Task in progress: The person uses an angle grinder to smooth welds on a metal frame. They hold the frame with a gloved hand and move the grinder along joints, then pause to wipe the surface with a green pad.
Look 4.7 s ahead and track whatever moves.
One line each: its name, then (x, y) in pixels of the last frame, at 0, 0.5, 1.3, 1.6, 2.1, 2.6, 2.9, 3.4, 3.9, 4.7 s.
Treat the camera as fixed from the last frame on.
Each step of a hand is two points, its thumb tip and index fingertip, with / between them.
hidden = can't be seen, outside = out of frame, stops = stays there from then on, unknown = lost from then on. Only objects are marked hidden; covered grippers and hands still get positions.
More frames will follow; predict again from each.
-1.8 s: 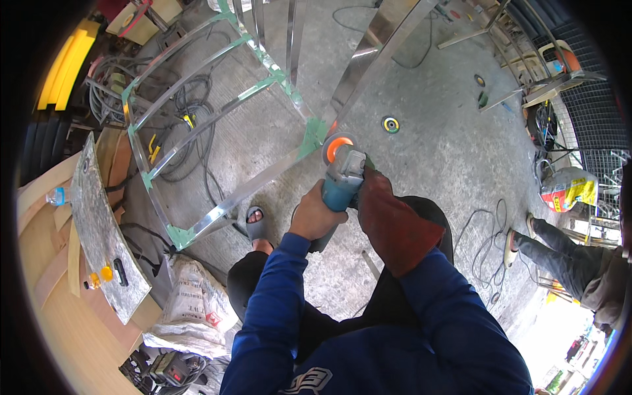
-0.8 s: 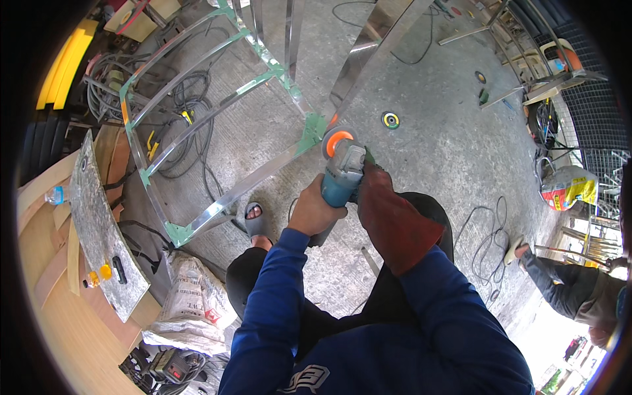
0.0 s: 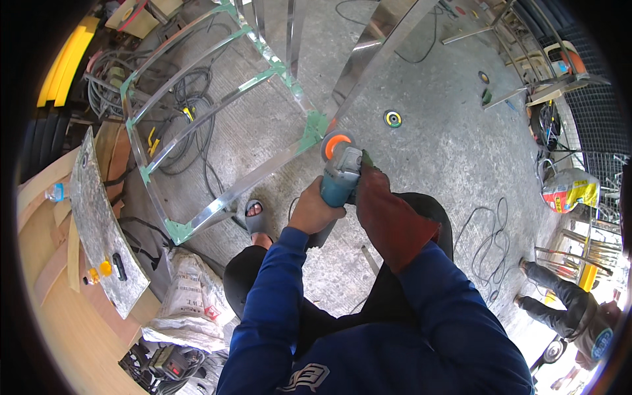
green polishing pad: (366, 158) (362, 162) (361, 162) (359, 162) (362, 160) (363, 161) (364, 158) (369, 153) (372, 147) (377, 145)
right hand: (367, 148)/(350, 159) (359, 151)/(344, 161) (355, 160)/(347, 163) (351, 164)/(350, 166) (352, 158)/(348, 163) (356, 154)/(347, 165) (356, 151)/(347, 164) (368, 146)/(357, 161) (367, 148)/(357, 156) (375, 146)/(367, 158)

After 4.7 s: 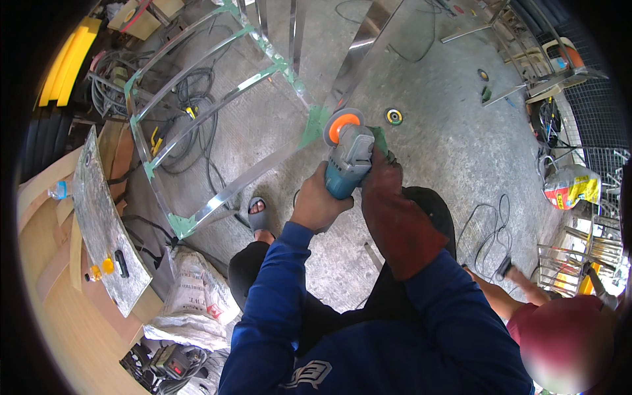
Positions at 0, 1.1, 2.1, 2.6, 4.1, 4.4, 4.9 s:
green polishing pad: (378, 139) (368, 155) (379, 142) (370, 157) (370, 156) (366, 159) (374, 151)
left hand: (349, 200)/(333, 171) (347, 205)/(337, 182) (349, 200)/(332, 170) (348, 206)/(336, 182) (347, 204)/(332, 181) (346, 205)/(333, 185) (348, 202)/(332, 176)
right hand: (376, 140)/(368, 153) (365, 150)/(355, 159) (372, 141)/(363, 154) (366, 146)/(355, 160) (366, 148)/(354, 158) (362, 148)/(352, 158) (367, 147)/(358, 158)

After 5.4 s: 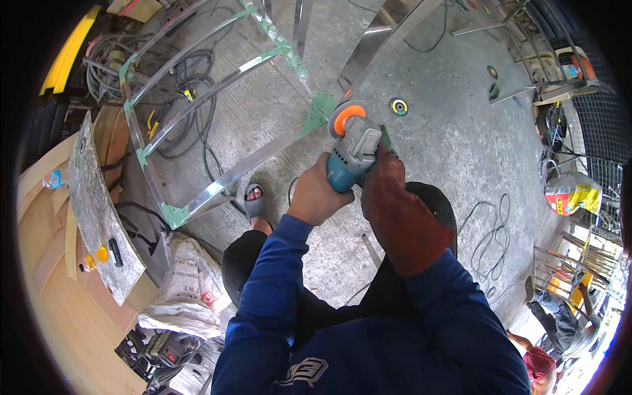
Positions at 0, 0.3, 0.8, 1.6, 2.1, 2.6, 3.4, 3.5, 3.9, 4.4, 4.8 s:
teal angle grinder with orange disc: (348, 165) (348, 164) (341, 168) (342, 168) (342, 169) (339, 168) (343, 167) (344, 167) (345, 164) (343, 167) (324, 180)
green polishing pad: (385, 136) (387, 134) (377, 133) (379, 136) (377, 141) (370, 151) (374, 149) (376, 147) (383, 136) (376, 143) (363, 144)
left hand: (350, 193)/(332, 159) (350, 193)/(331, 159) (342, 196)/(325, 159) (342, 196)/(326, 162) (343, 197)/(330, 167) (346, 198)/(336, 175) (347, 196)/(336, 170) (346, 197)/(334, 169) (348, 193)/(332, 160) (347, 194)/(334, 167) (338, 200)/(331, 190)
right hand: (381, 133)/(364, 141) (383, 133)/(364, 142) (371, 135)/(361, 144) (373, 136)/(360, 145) (372, 138)/(359, 146) (368, 140)/(357, 148) (371, 143)/(359, 149) (373, 141)/(360, 148) (379, 130)/(363, 142) (370, 139)/(359, 148) (354, 143)/(354, 149)

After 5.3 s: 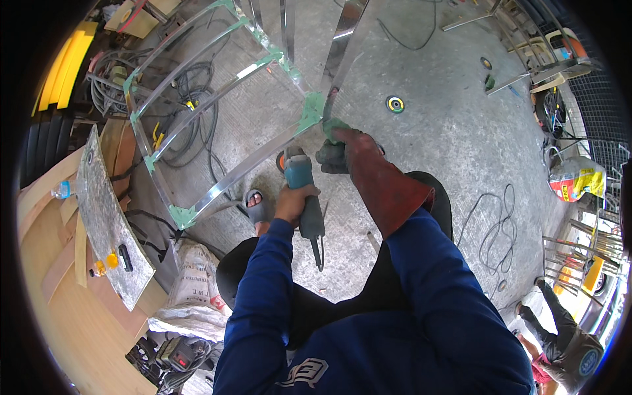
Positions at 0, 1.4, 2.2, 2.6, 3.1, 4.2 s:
green polishing pad: (335, 129) (336, 123) (337, 122) (334, 119) (343, 112) (332, 123)
right hand: (335, 127)/(330, 132) (341, 118)/(337, 119) (343, 119)/(334, 121) (342, 116)/(334, 118) (349, 111)/(345, 109) (338, 118)/(331, 119)

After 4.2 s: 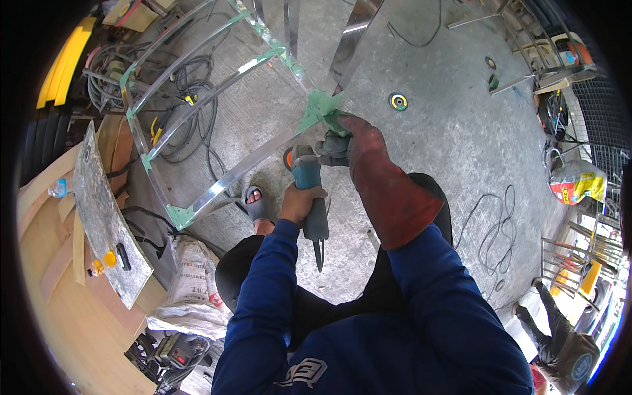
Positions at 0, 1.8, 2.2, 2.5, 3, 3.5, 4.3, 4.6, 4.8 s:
teal angle grinder with orange disc: (307, 180) (321, 187) (311, 177) (307, 177) (310, 174) (315, 170) stops
green polishing pad: (335, 121) (392, 161) (342, 156) stops
left hand: (324, 192)/(315, 187) (333, 212)/(313, 193) (327, 196)/(301, 184) (322, 192)/(297, 180) (321, 189)/(298, 180) stops
right hand: (342, 116)/(334, 117) (389, 152)/(378, 161) (336, 156)/(326, 169) (330, 155)/(324, 169) (333, 153)/(327, 167) (340, 151)/(327, 162) (337, 151)/(326, 162) (332, 154)/(324, 165) (325, 160)/(322, 166)

